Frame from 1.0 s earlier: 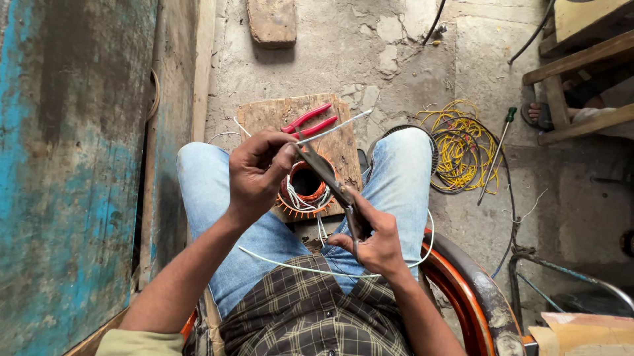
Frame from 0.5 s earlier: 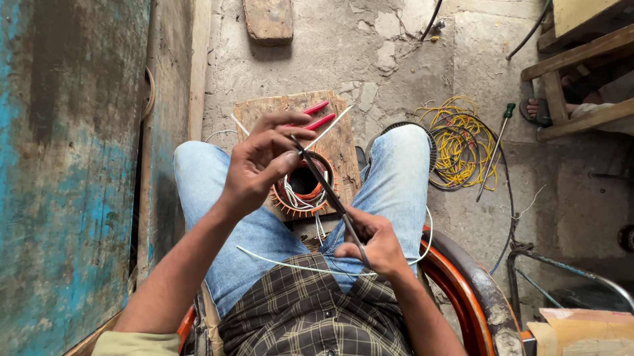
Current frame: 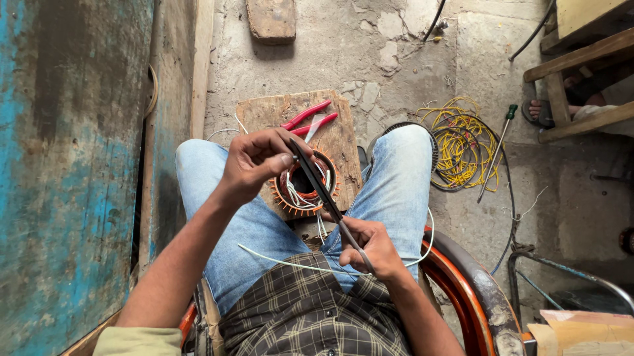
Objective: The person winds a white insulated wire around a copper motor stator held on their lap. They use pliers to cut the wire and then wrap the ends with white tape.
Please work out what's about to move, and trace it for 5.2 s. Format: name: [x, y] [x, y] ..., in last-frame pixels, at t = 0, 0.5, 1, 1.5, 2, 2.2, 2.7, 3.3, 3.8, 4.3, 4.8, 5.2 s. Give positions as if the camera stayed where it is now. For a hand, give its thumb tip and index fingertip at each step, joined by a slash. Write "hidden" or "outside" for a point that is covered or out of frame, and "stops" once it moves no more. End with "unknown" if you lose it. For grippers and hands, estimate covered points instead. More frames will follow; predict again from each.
large metal scissors: [328, 201] [354, 141] [333, 143] stops
short white insulation sleeve: [243, 126] [276, 128] [270, 115] [342, 133] [354, 140] [345, 151] hidden hidden hidden hidden hidden hidden
left hand: [285, 161]/[285, 165] [275, 146]/[280, 145] [273, 136]/[279, 131] [315, 183]/[326, 177] [316, 151]/[319, 129] [326, 161]/[331, 150] [340, 170]/[347, 159] [341, 170]/[346, 158] [343, 178]/[352, 164] stops
right hand: [338, 263]/[325, 218] [351, 177]/[365, 143] [347, 158]/[345, 150] [350, 141]/[346, 128] [359, 150]/[357, 137] [351, 157]/[354, 146] [351, 173]/[355, 163] [351, 169]/[355, 157] [355, 176]/[359, 166] stops

